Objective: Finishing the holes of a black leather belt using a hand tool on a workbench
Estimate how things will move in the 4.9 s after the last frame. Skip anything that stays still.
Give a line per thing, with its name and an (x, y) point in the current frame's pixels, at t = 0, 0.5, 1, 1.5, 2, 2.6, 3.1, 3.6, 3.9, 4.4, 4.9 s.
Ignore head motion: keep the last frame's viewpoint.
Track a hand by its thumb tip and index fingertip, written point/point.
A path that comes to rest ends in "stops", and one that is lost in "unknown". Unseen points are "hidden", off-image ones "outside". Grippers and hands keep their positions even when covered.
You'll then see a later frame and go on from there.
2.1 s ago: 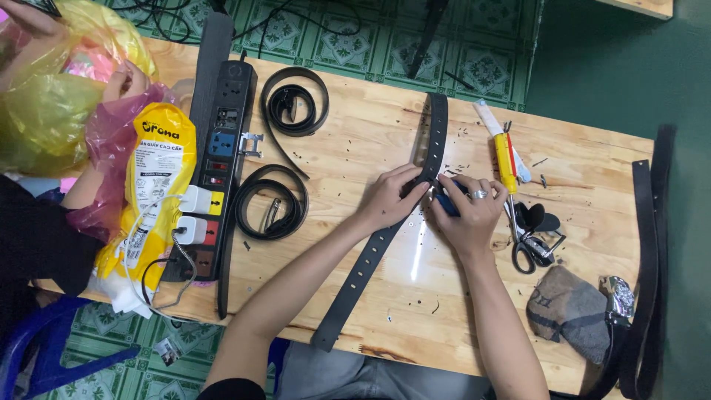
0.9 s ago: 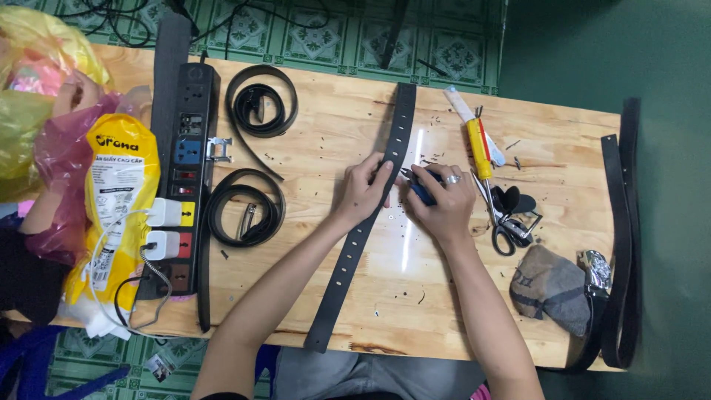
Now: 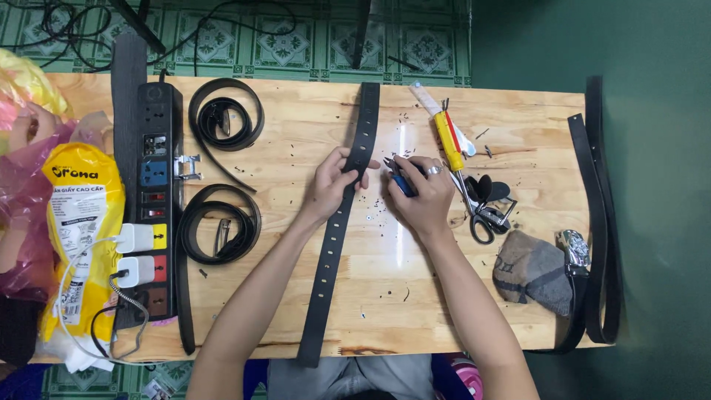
left hand: (359, 169)/(364, 156) (367, 167)/(374, 164) (370, 173)/(379, 168) (371, 174)/(378, 168) (371, 173)/(380, 165) (372, 175)/(381, 170) (373, 175)/(380, 170) (368, 177)/(375, 167) (366, 176)/(373, 164) (355, 168)/(360, 167) (362, 168)/(360, 160)

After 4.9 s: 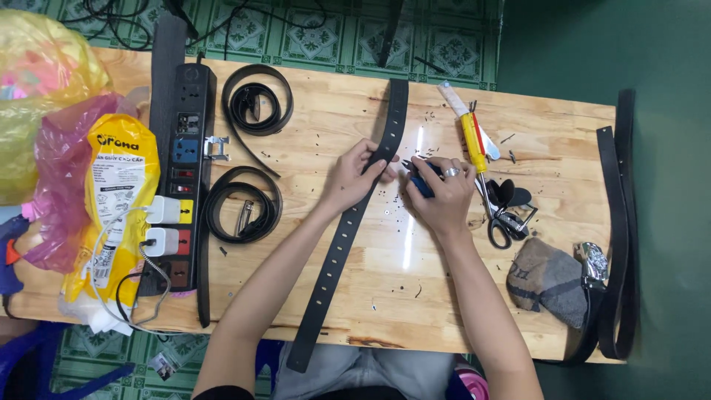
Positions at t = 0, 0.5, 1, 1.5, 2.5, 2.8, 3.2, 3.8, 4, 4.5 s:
black leather belt with punched holes: (372, 164) (374, 164) (377, 166) (379, 167) (380, 173) (380, 170) (382, 171) (383, 174) (381, 176) (370, 177)
left hand: (388, 162)/(387, 153) (388, 161)/(388, 161) (390, 163)/(393, 160) (387, 167)/(394, 160) (399, 177)/(398, 160) (392, 176)/(396, 154) (393, 174)/(390, 147) (387, 166)/(390, 152) (382, 180)/(383, 164) (382, 155)/(384, 135)
right hand: (414, 173)/(413, 161) (413, 176)/(411, 162) (410, 174)/(413, 160) (408, 179)/(411, 161) (408, 175)/(407, 163) (401, 178)/(400, 167) (405, 176)/(400, 167) (412, 170)/(413, 160) stops

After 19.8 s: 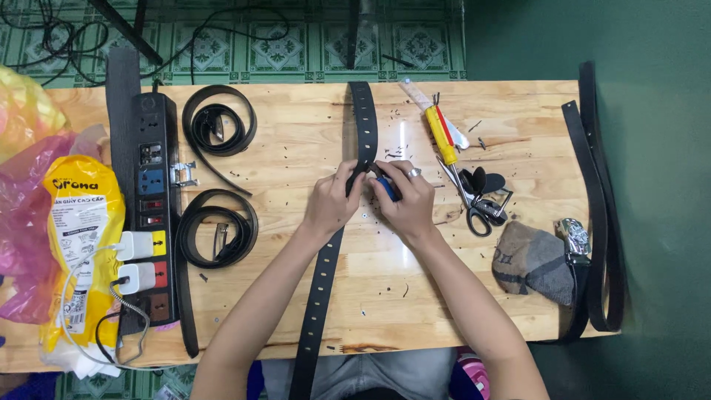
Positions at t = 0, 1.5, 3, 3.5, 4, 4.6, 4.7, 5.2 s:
left hand: (360, 176)/(360, 169) (359, 174)/(359, 169) (351, 166)/(349, 176) (353, 163)/(357, 155) (362, 169)/(366, 169) stops

